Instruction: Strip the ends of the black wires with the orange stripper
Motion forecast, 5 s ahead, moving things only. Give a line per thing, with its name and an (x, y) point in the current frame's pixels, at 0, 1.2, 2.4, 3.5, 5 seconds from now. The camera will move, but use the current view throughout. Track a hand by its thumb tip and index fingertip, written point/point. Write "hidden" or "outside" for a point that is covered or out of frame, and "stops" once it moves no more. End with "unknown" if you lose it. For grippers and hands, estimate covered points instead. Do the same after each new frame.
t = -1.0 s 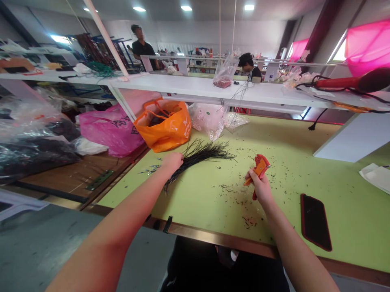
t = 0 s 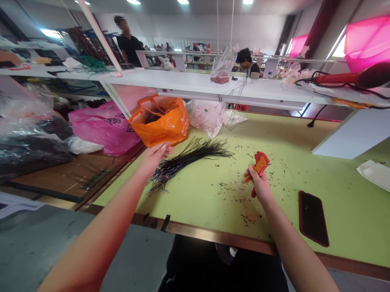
orange wire stripper: (259, 166) (264, 166) (239, 181) (237, 179) (239, 176)
single black wire: (161, 152) (207, 193) (200, 182) (199, 182) (204, 186)
left hand: (169, 143)/(172, 144) (234, 187)/(235, 188) (220, 177)/(223, 179) (218, 174)/(222, 176) (226, 180)/(228, 180)
right hand: (249, 166)/(247, 173) (253, 165)/(251, 171) (236, 185)/(235, 198) (231, 183)/(235, 197) (241, 176)/(226, 183)

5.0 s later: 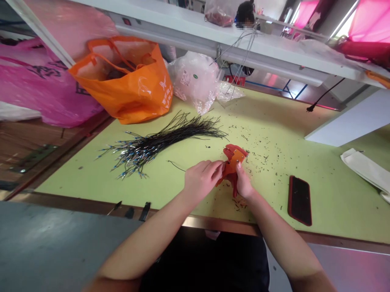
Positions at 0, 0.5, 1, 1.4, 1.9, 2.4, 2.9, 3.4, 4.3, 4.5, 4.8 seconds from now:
orange wire stripper: (235, 161) (235, 160) (235, 162) (234, 162) (246, 156) (260, 152) (259, 151) (257, 151) (245, 155) stops
single black wire: (193, 171) (196, 172) (197, 172) (197, 172) (200, 171) (212, 165) (158, 141) (164, 138) hidden hidden hidden
left hand: (219, 165)/(221, 165) (223, 167)/(225, 168) (223, 169)/(226, 169) (223, 169)/(226, 170) (221, 168)/(225, 167) (214, 167)/(214, 167) (168, 139)/(169, 139) (172, 136)/(170, 133) (167, 126)/(167, 125) stops
right hand: (238, 161)/(219, 168) (239, 160)/(223, 163) (240, 163)/(223, 174) (241, 164)/(226, 180) (235, 161)/(232, 166) (246, 151)/(246, 155) (247, 149)/(247, 155) (246, 151)/(245, 157) (233, 157)/(233, 165) stops

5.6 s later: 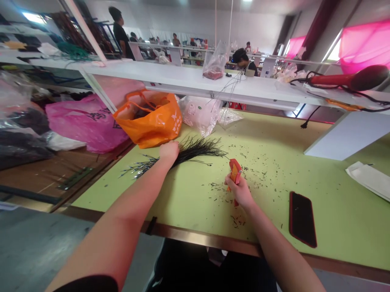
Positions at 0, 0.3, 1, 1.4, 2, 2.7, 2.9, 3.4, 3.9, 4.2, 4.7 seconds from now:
orange wire stripper: (235, 173) (234, 173) (234, 173) (237, 172) (248, 170) (259, 166) (257, 166) (244, 169) (240, 172) (236, 175) (236, 176)
single black wire: (169, 145) (166, 143) (164, 147) (152, 127) (208, 159) (213, 167) (214, 168) (198, 180) (191, 173) stops
left hand: (175, 147)/(177, 145) (170, 143)/(171, 141) (166, 147)/(168, 142) (176, 140)/(176, 130) (208, 159)/(215, 156) (212, 168)/(220, 165) (214, 170)/(221, 167) (223, 174)/(227, 176) (218, 167)/(219, 170) stops
right hand: (223, 176)/(227, 183) (223, 177)/(227, 184) (223, 177)/(227, 184) (226, 174)/(228, 181) (237, 170)/(237, 173) (250, 166)/(249, 163) (248, 166)/(248, 166) (232, 172)/(231, 176) (232, 175)/(227, 182) (231, 181)/(225, 189) (232, 181)/(228, 192)

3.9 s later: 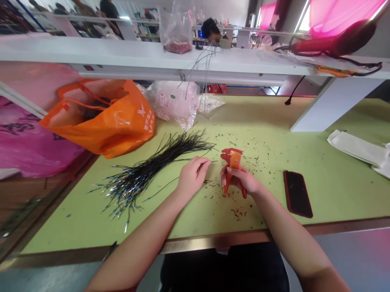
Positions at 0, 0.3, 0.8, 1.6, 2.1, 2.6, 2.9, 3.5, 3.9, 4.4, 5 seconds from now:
orange wire stripper: (233, 164) (230, 169) (231, 170) (231, 170) (229, 170) (238, 166) (246, 159) (233, 168) stops
single black wire: (179, 177) (180, 176) (181, 176) (181, 176) (179, 176) (167, 173) (168, 174) (185, 181) stops
left hand: (208, 163)/(210, 166) (207, 164)/(210, 166) (207, 164)/(211, 166) (207, 165)/(211, 167) (206, 163)/(208, 166) (185, 153)/(189, 155) (194, 158)/(197, 159) (218, 173)/(219, 174) (216, 171)/(215, 174) (218, 175)/(219, 177) (219, 177)/(219, 179)
right hand: (225, 169)/(222, 176) (225, 176)/(220, 185) (227, 177)/(224, 189) (229, 175)/(227, 189) (224, 177)/(227, 188) (237, 172)/(232, 184) (244, 160)/(233, 165) (238, 168)/(220, 170) (236, 171)/(219, 168) (238, 169)/(221, 169) (241, 167)/(224, 167)

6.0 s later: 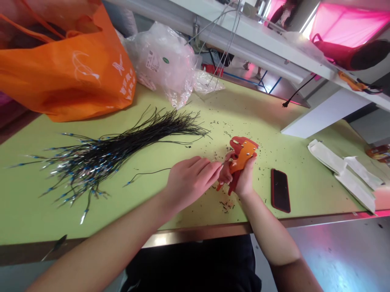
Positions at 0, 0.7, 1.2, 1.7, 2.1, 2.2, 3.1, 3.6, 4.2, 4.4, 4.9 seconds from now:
orange wire stripper: (242, 157) (248, 151) (255, 149) (243, 152) (240, 151) (237, 149) (249, 148) (248, 147) (249, 146) (251, 144) (252, 145)
single black wire: (174, 168) (183, 170) (137, 143) hidden hidden hidden hidden hidden hidden hidden hidden
left hand: (217, 165)/(218, 167) (215, 161)/(215, 161) (171, 130)/(174, 131) (213, 156)/(213, 155) (220, 159)/(222, 159) (220, 158)/(223, 156) (182, 142)/(181, 135) (179, 139)/(179, 134) (173, 133)/(175, 130) (199, 136)/(199, 136) (207, 111)/(207, 113)
right hand: (256, 155)/(226, 162) (234, 151)/(234, 155) (246, 145)/(246, 150) (235, 151)/(227, 158) (228, 155)/(221, 155) (226, 157)/(219, 155) (237, 149)/(233, 152) (235, 150)/(231, 152) (238, 148)/(233, 151) (240, 146)/(235, 150) (240, 146)/(235, 149)

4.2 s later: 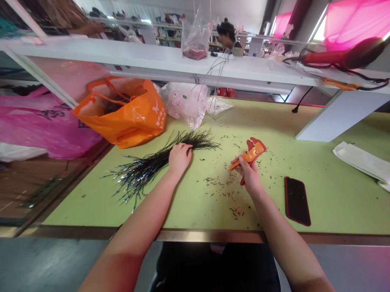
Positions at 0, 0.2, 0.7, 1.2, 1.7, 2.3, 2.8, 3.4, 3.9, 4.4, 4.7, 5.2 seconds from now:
orange wire stripper: (251, 154) (253, 153) (255, 153) (253, 154) (252, 152) (244, 155) (252, 153) (241, 159) (243, 157) (245, 155) (240, 156) (237, 159)
single black wire: hidden hidden (205, 139) (162, 74) (193, 102) (212, 157) (233, 156) (264, 155) (249, 164) (200, 170) (200, 175) (193, 178)
left hand: (190, 149)/(192, 147) (211, 150)/(212, 150) (215, 129)/(216, 130) (150, 62)/(163, 66) (194, 90)/(187, 90) (213, 149)/(211, 150) (200, 160)/(201, 162) (212, 147)/(212, 146) (248, 165)/(249, 166) (211, 168)/(215, 166) (215, 173)/(221, 172) (219, 177)/(216, 183)
right hand: (240, 157)/(238, 160) (241, 155)/(240, 159) (243, 155)/(240, 159) (239, 155)/(239, 158) (238, 156)/(238, 158) (233, 163)/(231, 158) (244, 153)/(243, 156) (238, 157)/(235, 162) unknown

